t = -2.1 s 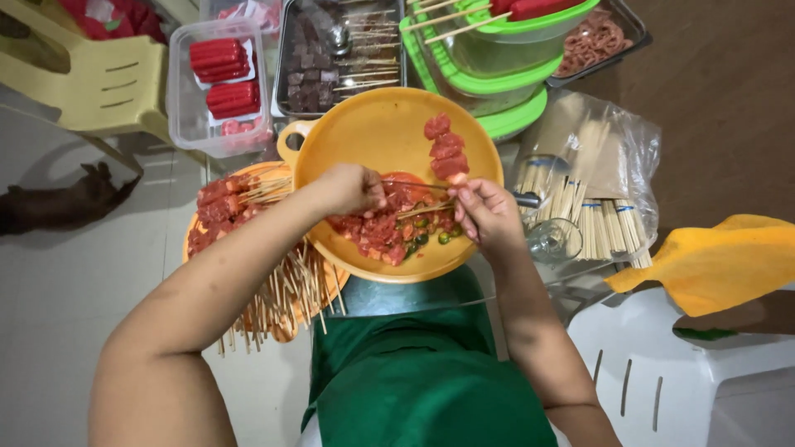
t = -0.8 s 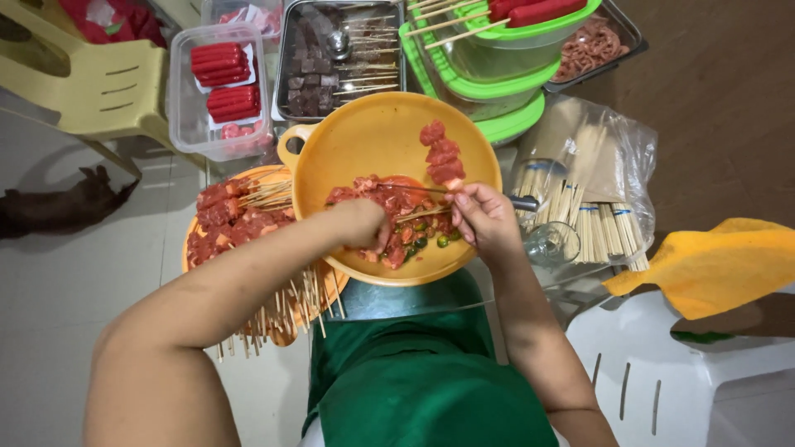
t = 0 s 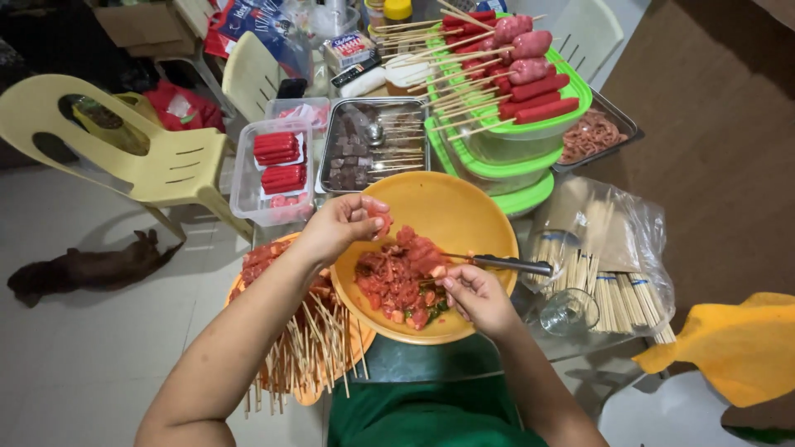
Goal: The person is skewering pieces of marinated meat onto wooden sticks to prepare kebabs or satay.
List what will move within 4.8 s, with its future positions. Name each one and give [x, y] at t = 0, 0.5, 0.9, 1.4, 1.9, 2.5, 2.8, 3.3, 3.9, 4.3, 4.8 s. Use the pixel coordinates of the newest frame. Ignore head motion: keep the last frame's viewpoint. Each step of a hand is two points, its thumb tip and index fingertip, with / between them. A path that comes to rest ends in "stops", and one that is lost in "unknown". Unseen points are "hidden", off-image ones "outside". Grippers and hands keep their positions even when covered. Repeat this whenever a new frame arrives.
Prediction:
red marinated meat piece: [380, 222] [398, 234] [373, 236] [378, 229] [381, 231] [389, 237] [395, 239] [402, 245] stops
left hand: [384, 224]/[387, 207] [409, 245]/[410, 229] [385, 254]/[382, 239] [381, 235]/[385, 209] [390, 242]/[394, 208] [397, 252]/[402, 224] [386, 225]/[395, 216] [398, 230]/[406, 224] [408, 242]/[409, 224] [391, 224]/[403, 217] [396, 232]/[401, 216]
right hand: [448, 279]/[442, 278] [447, 279]/[440, 281] [452, 279]/[446, 282] [442, 283]/[438, 286] [442, 284]/[438, 289] [443, 285]/[438, 289] [443, 281]/[438, 283] [443, 281]/[438, 283] [440, 280]/[433, 282] [439, 279]/[432, 282] [432, 277]/[425, 279]

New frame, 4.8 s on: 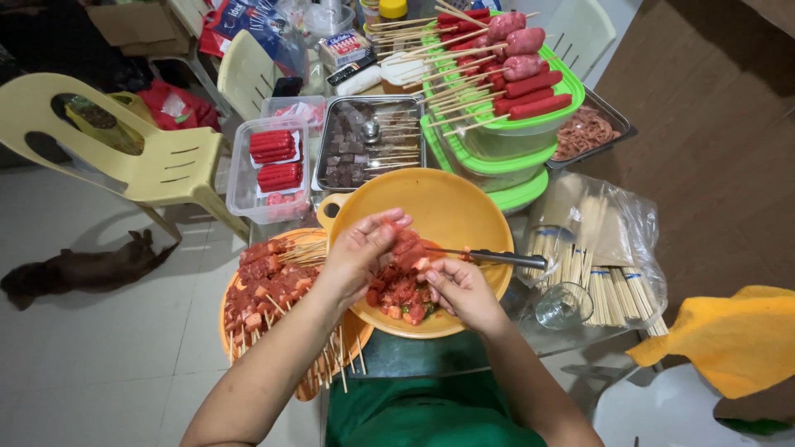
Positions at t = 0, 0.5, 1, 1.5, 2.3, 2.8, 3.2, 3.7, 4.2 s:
wooden skewer loaded with meat: [410, 251] [388, 246] [281, 239] [255, 251] hidden hidden hidden hidden hidden
kitchen knife: [473, 255] [473, 255] [473, 255] [473, 255] [482, 235] [482, 228] [485, 237] [477, 246] [477, 246]
red marinated meat piece: [400, 236] [370, 232] [259, 242] [235, 256] hidden hidden hidden hidden hidden
left hand: [392, 226]/[397, 211] [390, 256]/[378, 217] [240, 379]/[246, 344] [221, 378]/[224, 347] [398, 273]/[401, 271] [412, 282]/[406, 279] [390, 318]/[391, 303] [407, 277]/[414, 258] [410, 265]/[419, 250]
right hand: [429, 272]/[422, 273] [415, 273]/[411, 265] [311, 236]/[315, 235] [310, 245]/[309, 243] [456, 258]/[458, 263] [461, 253]/[465, 259] [466, 255]/[468, 259] [492, 276]/[492, 276] [502, 277]/[497, 276]

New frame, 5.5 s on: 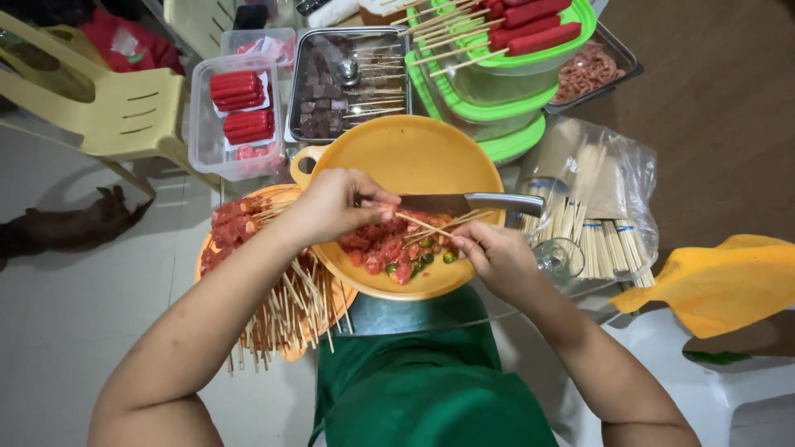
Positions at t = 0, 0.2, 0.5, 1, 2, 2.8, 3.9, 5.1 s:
wooden skewer: [426, 225] [423, 233] [425, 212] [418, 213] [412, 180] [407, 183] [431, 171] [395, 195]
small pale fat cube: [386, 210] [386, 213] [391, 184] [397, 182] [418, 196] [415, 197] [434, 184] [407, 204]
left hand: [393, 219]/[400, 201] [396, 221]/[403, 204] [396, 191]/[395, 175] [399, 188]/[403, 174] [386, 238]/[386, 235] [375, 193]/[368, 192] [385, 188]/[387, 197] [349, 203]/[351, 161]
right hand: [455, 241]/[454, 243] [451, 245]/[445, 253] [444, 236]/[440, 231] [440, 232]/[426, 240] [428, 206]/[421, 208] [425, 206]/[416, 209] [440, 195]/[430, 193] [418, 216]/[411, 218]

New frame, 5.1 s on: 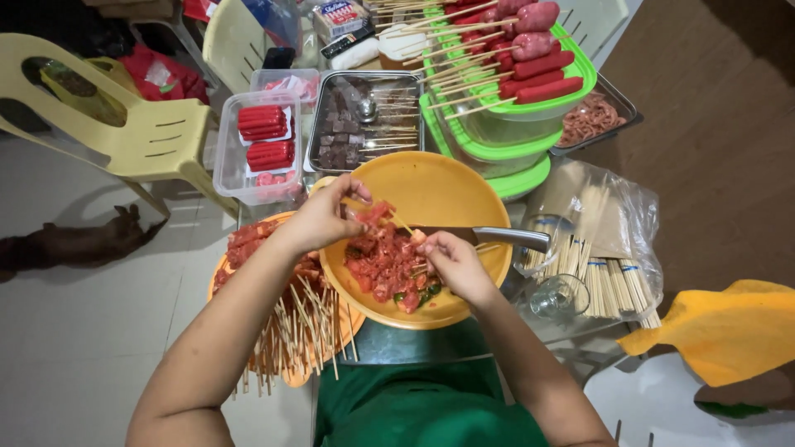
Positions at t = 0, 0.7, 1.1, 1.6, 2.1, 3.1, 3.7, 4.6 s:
red marinated meat strip: [376, 215] [384, 225] [347, 177] [356, 182] [370, 186] [382, 193] [376, 195] [375, 201]
left hand: [364, 233]/[367, 194] [384, 234]/[387, 220] [357, 189]/[348, 177] [371, 191]/[359, 177] [376, 187]/[369, 180] [387, 191]/[381, 187] [378, 189]/[370, 181] [370, 184]/[369, 178]

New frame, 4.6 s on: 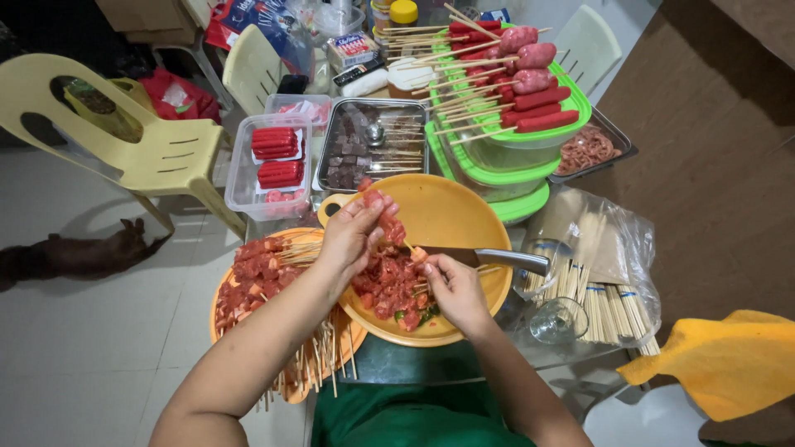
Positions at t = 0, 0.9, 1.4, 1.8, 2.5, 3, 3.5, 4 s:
left hand: [381, 201]/[380, 195] [392, 207]/[387, 202] [417, 238]/[404, 210] [382, 201]/[385, 194] [392, 214]/[396, 211] [405, 227]/[397, 208] [379, 203]/[382, 195] [390, 210]/[390, 200]

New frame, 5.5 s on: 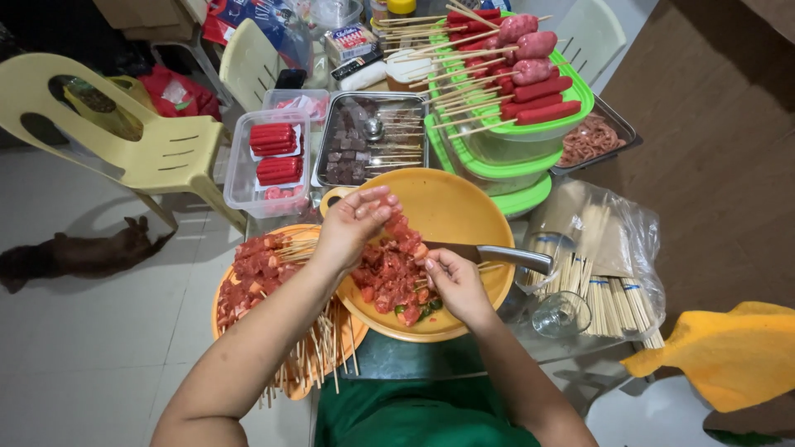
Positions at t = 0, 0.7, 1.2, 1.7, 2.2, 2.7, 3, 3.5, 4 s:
wooden skewer: [405, 236] [405, 238] [403, 237] [404, 237] [405, 233] [392, 229] [349, 214] [264, 244] hidden
small pale fat cube: [420, 251] [420, 251] [418, 251] [418, 250] [417, 248] [406, 246] [371, 219] hidden hidden
red marinated meat strip: [395, 223] [393, 225] [392, 225] [394, 224] [397, 219] [383, 216] [334, 210] [249, 248] hidden
left hand: [395, 209]/[387, 187] [388, 203]/[386, 191] [382, 202]/[377, 188] [383, 204]/[372, 197] [397, 218]/[388, 205] [407, 238]/[392, 210] [283, 263]/[274, 224] [248, 370]/[257, 337] [290, 334]/[304, 309]
right hand: [429, 260]/[419, 265] [427, 261]/[417, 263] [425, 261]/[416, 264] [427, 260]/[417, 263] [426, 262]/[417, 260] [419, 261]/[409, 258] [384, 225]/[384, 225] [304, 235]/[292, 242] [378, 243]/[378, 245]

